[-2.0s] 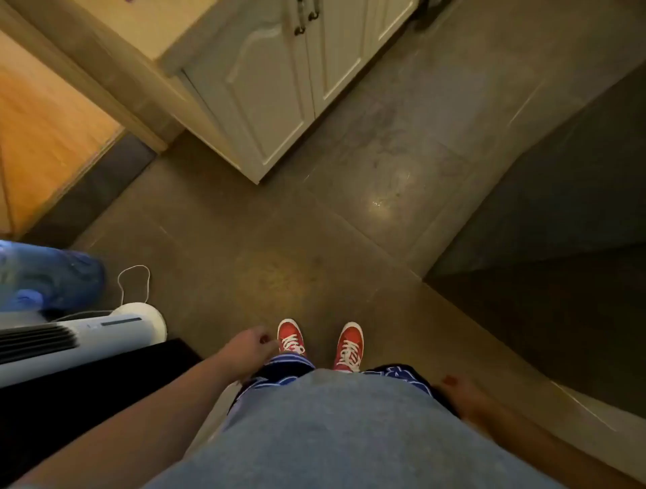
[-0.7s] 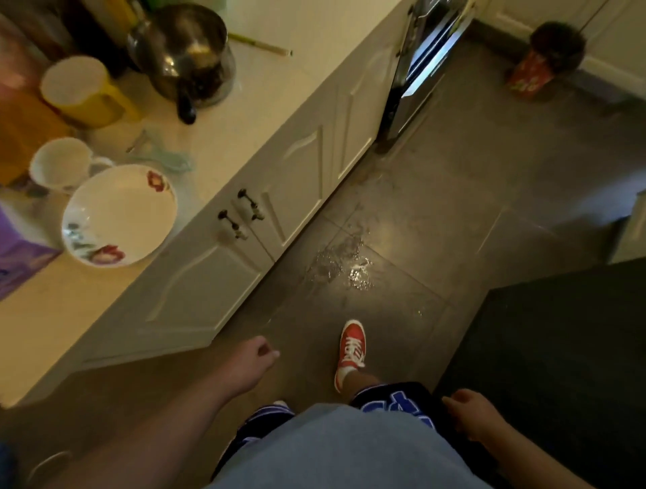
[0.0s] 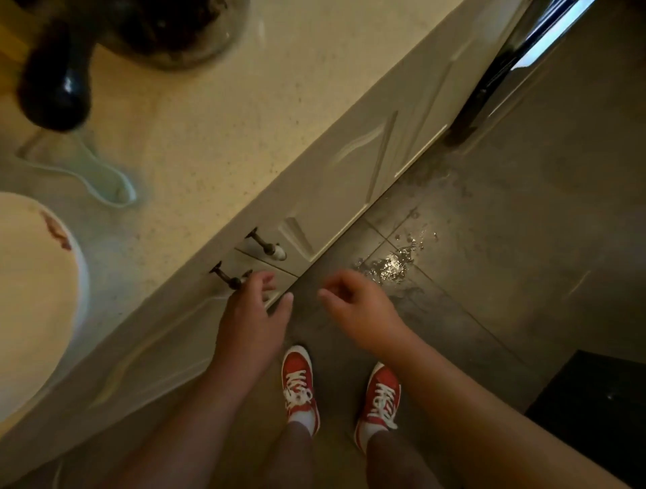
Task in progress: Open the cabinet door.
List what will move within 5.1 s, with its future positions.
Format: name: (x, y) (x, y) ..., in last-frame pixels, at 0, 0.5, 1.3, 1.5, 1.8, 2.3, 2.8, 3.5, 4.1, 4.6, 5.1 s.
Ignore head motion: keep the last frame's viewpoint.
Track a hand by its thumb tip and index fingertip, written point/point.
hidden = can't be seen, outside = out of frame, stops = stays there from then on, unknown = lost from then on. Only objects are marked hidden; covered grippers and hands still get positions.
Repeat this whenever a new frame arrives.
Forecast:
white paneled cabinet door: (333, 192) (339, 180) (356, 191) (377, 194) (403, 201) (442, 187) (467, 161) (492, 148) (383, 254) stops
white paneled cabinet door: (161, 348) (161, 348) (161, 348) (161, 348) (161, 348) (161, 348) (161, 348) (161, 348) (161, 348) (161, 348) (183, 348)
left hand: (290, 293)/(274, 268) (290, 314)/(272, 275) (345, 348)/(319, 299) (377, 374)/(361, 321) (412, 344)/(432, 299) (501, 323)/(564, 289) (592, 264)/outside (639, 237)/outside (356, 328)/(354, 314) (269, 304)/(229, 280) (273, 279)/(235, 273)
right hand: (320, 291)/(320, 285) (277, 275)/(268, 241) (318, 331)/(340, 286) (347, 324)/(380, 295) (395, 329)/(430, 296) (486, 319)/(489, 309) (570, 260)/(579, 260) (602, 229)/(606, 221) (363, 294)/(361, 287) (262, 273)/(248, 251) (272, 284)/(250, 263)

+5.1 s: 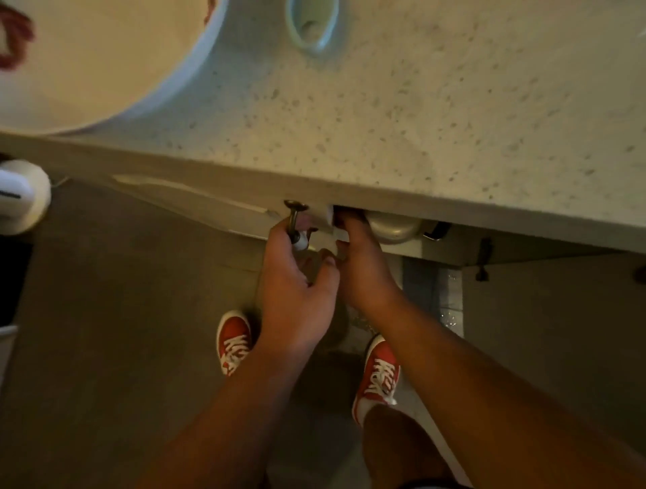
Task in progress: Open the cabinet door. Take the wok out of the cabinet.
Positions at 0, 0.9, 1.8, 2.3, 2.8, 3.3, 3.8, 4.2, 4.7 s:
white paneled cabinet door: (212, 207) (151, 245) (107, 262) (81, 262) (87, 278) stops
black wok with wooden handle: hidden (236, 116) (236, 116) (236, 116) (236, 116) (236, 116) (239, 141) (241, 142) (249, 144)
left hand: (330, 256)/(310, 215) (199, 435)/(141, 397) outside outside (13, 473)/outside (261, 324)/(261, 325) (324, 199)/(324, 208) (303, 195)/(304, 200) (294, 209)/(299, 215)
right hand: (323, 252)/(328, 214) (234, 373)/(229, 367) (59, 438)/(76, 413) (11, 456)/(6, 407) (68, 424)/(68, 377) (267, 309)/(256, 284) (354, 228)/(362, 188) (293, 251)/(290, 250) (285, 267)/(285, 271)

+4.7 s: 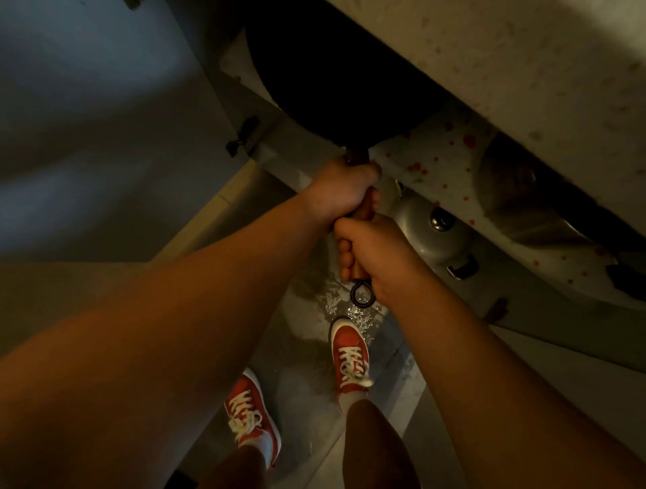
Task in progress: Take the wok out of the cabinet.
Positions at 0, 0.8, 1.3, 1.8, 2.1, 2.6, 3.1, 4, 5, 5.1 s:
black wok with wooden handle: (338, 81) (298, 202) (139, 296) hidden hidden hidden hidden hidden hidden hidden
left hand: (372, 176)/(376, 185) (312, 457)/outside unknown
right hand: (335, 233)/(337, 238) outside unknown

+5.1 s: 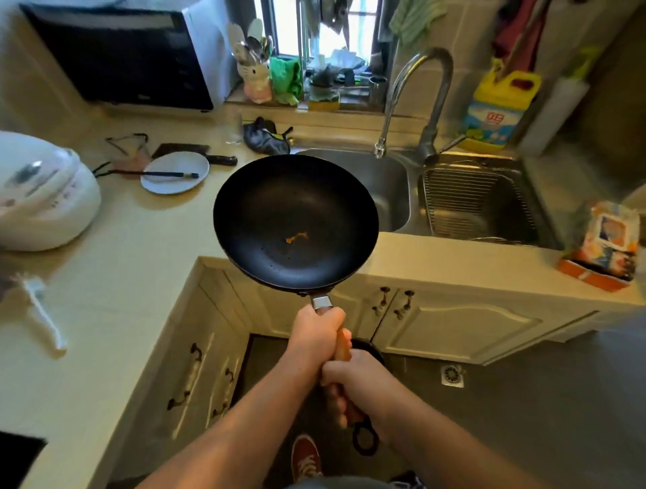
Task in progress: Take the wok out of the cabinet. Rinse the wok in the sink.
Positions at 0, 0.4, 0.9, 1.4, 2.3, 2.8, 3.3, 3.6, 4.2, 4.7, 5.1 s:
black wok with wooden handle: (296, 223) (312, 171) (357, 154) (359, 164) (355, 180) (355, 182) (354, 183) (354, 184) (356, 175) (354, 174) (353, 162)
left hand: (339, 316)/(340, 317) (343, 242)/(343, 244) (375, 208)/(380, 207) (366, 208)/(368, 206) (364, 211)/(363, 212) (364, 210)/(362, 214) (363, 212)/(362, 215) (363, 214)/(361, 216) (376, 208)/(378, 211) (388, 213)/(388, 217) (396, 209)/(394, 209)
right hand: (317, 381)/(320, 382) (326, 276)/(329, 272) (373, 219)/(386, 207) (356, 207)/(363, 197) (413, 169)/(411, 183) (455, 135)/(454, 137) (458, 142)/(454, 142) (449, 144)/(447, 146) (362, 210)/(363, 206) (382, 225)/(377, 225) (395, 230)/(389, 226)

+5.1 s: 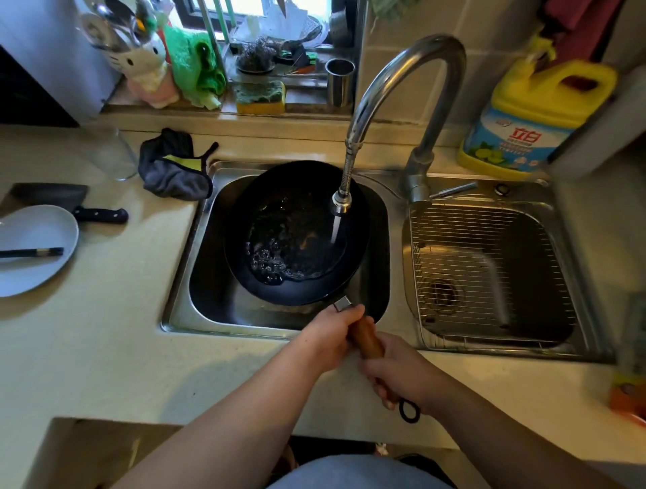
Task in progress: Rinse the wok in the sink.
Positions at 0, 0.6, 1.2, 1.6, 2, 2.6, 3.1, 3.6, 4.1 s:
black wok with wooden handle: (297, 234) (296, 216) (263, 206) (282, 224) (296, 256) (310, 260) (297, 254) (314, 232) (318, 215)
left hand: (365, 311)/(362, 310) (369, 299)/(366, 296) (347, 286)/(340, 287) (347, 291)/(339, 299) (362, 313)/(360, 322) (373, 308)/(374, 318) (367, 285)/(364, 300) (362, 264)/(359, 273) (354, 247)/(353, 256)
right hand: (361, 369)/(353, 351) (369, 358)/(358, 339) (345, 348)/(347, 337) (343, 352)/(343, 341) (359, 378)/(349, 365) (372, 369)/(371, 365) (358, 329)/(360, 323) (353, 284)/(355, 292) (334, 274)/(340, 276)

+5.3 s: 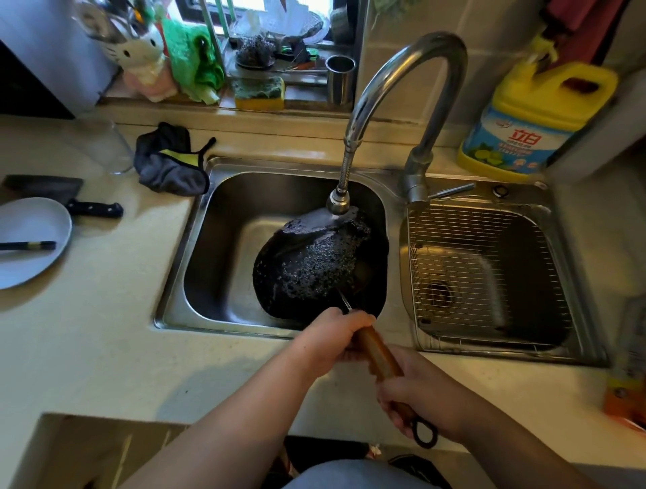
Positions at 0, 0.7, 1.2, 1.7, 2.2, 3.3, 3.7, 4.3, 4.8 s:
black wok with wooden handle: (313, 264) (303, 249) (289, 243) (289, 250) (281, 263) (276, 270) (260, 258) (233, 238) (221, 218)
left hand: (372, 318)/(372, 325) (359, 286)/(360, 293) (331, 273)/(328, 277) (315, 284)/(311, 286) (304, 299)/(299, 302) (309, 299)/(308, 303) unknown
right hand: (376, 400)/(362, 372) (360, 351)/(344, 332) (319, 320)/(318, 324) (449, 186)/(446, 194) (462, 184)/(458, 182) (335, 264)/(345, 286) unknown

